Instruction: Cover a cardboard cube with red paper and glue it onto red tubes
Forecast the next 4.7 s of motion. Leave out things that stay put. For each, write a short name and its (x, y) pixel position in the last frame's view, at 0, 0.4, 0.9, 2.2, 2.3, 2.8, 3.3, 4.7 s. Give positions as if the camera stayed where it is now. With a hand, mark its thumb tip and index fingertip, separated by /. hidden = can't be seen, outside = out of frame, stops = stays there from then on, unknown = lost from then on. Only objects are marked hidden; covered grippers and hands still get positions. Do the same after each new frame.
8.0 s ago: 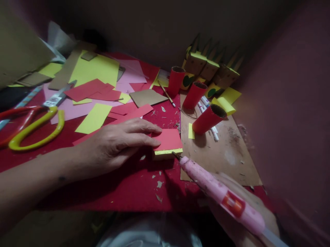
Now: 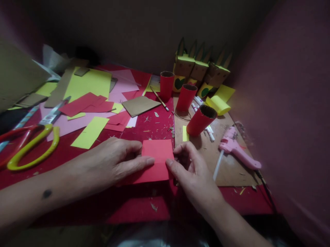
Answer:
long red paper strip: (142, 175) (145, 177) (141, 176) (138, 180) (137, 181) (127, 178) (126, 178) (128, 181)
left hand: (156, 157)/(134, 172) (157, 164)/(131, 174) (156, 158)/(126, 162) (164, 160)/(162, 145) (164, 160)/(162, 145) (160, 160)/(159, 149) (161, 156)/(161, 149) (160, 165)/(161, 147)
right hand: (166, 160)/(175, 157) (165, 162)/(174, 155) (166, 169)/(174, 155) (166, 165)/(174, 152) (167, 163)/(175, 151) (167, 180)/(160, 172) (172, 177)/(160, 167) (173, 183)/(164, 170)

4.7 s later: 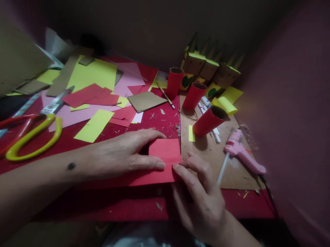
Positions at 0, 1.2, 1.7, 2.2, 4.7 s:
cardboard cube with red paper covering: (166, 152) (170, 152) (171, 140) (167, 139) (182, 138)
long red paper strip: (134, 178) (146, 135) (137, 99) (149, 101) (133, 59)
left hand: (168, 164)/(167, 145) (144, 105)/(145, 107) (137, 114)/(141, 112) (159, 144)/(163, 112) unknown
right hand: (179, 182)/(172, 169) (175, 158)/(171, 134) (183, 125)/(179, 128) (178, 124)/(170, 129) (202, 133)/(194, 128)

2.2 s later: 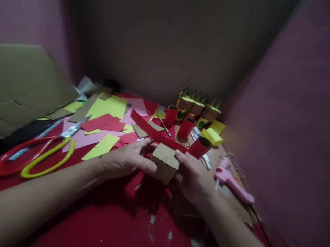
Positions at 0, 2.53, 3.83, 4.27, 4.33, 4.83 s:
cardboard cube with red paper covering: (164, 163) (177, 162) (171, 165) (168, 170) (169, 170) (165, 178)
long red paper strip: (154, 133) (149, 111) (145, 175) (145, 175) (145, 175) hidden
right hand: (173, 150)/(167, 154) (191, 158)/(186, 154) (185, 160)/(174, 144) (167, 183)/(171, 141) (161, 186)/(169, 144) (152, 193)/(165, 158)

